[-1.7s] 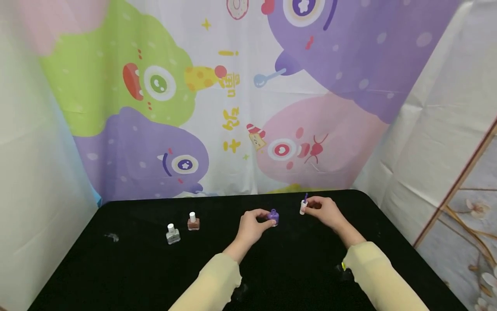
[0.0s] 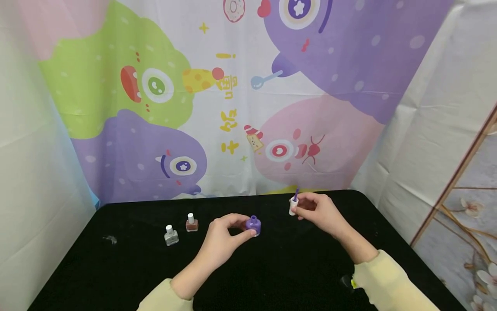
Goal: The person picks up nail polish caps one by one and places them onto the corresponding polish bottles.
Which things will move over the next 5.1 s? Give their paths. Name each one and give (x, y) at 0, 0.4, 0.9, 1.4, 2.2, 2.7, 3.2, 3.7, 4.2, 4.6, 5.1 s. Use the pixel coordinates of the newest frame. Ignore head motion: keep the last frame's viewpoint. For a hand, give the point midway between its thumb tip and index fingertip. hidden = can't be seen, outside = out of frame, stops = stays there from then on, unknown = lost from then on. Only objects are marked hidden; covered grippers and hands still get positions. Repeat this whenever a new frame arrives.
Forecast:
purple nail polish bottle: (253, 226) (248, 230) (246, 234) (245, 239) (243, 239) (243, 240) (245, 240) (246, 242) stops
white nail polish cap with purple brush: (294, 206) (289, 210) (286, 215) (280, 215) (276, 215) (277, 215) (278, 214) (278, 214) (276, 216) (275, 217) (274, 220)
left hand: (251, 223) (247, 227) (245, 231) (245, 236) (242, 236) (242, 236) (244, 237) (246, 239) (247, 241) stops
right hand: (288, 204) (283, 208) (279, 212) (275, 215) (273, 214) (272, 214) (272, 213) (272, 213) (270, 215) (269, 216) (268, 220)

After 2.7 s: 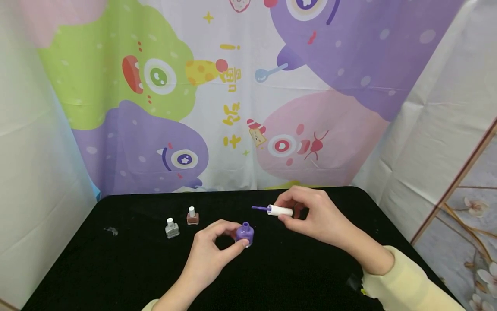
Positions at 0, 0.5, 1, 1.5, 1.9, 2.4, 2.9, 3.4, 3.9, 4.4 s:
purple nail polish bottle: (245, 235) (247, 236) (248, 237) (249, 239) (249, 240) stops
white nail polish cap with purple brush: (280, 211) (282, 211) (281, 210) (279, 212) (279, 213) (277, 216) (274, 221) (268, 226) (265, 226) (262, 223)
left hand: (244, 232) (247, 232) (249, 234) (250, 236) stops
right hand: (274, 210) (275, 209) (275, 209) (273, 211) (273, 212) (272, 216) (268, 220) (263, 225) (260, 225) (257, 222)

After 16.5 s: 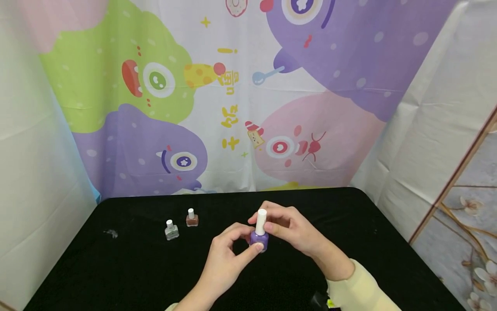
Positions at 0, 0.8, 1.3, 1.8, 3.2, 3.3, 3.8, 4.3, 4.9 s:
purple nail polish bottle: (259, 240) (256, 238) (257, 238) (259, 240) (257, 239) (256, 238) (255, 234) (255, 231) (243, 224)
white nail polish cap with purple brush: (261, 222) (259, 221) (260, 221) (262, 223) (259, 222) (259, 221) (259, 218) (257, 216) (243, 210)
left hand: (259, 235) (257, 233) (258, 233) (260, 235) (258, 234) (258, 233) (256, 231) (258, 228) (243, 219)
right hand: (255, 220) (254, 221) (254, 223) (255, 216) (254, 220) (253, 219) (253, 216) (253, 213) (260, 203)

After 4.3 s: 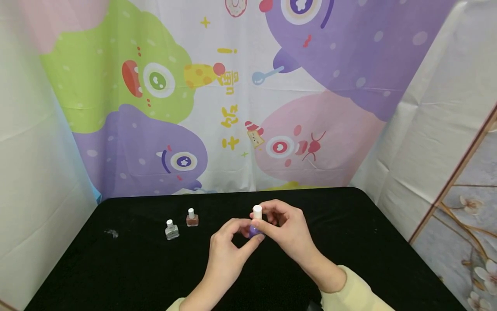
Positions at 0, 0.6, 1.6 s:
purple nail polish bottle: (255, 231) (243, 224) hidden
white nail polish cap with purple brush: (257, 215) (242, 209) hidden
left hand: (258, 228) (243, 219) unknown
right hand: (253, 213) (260, 203) unknown

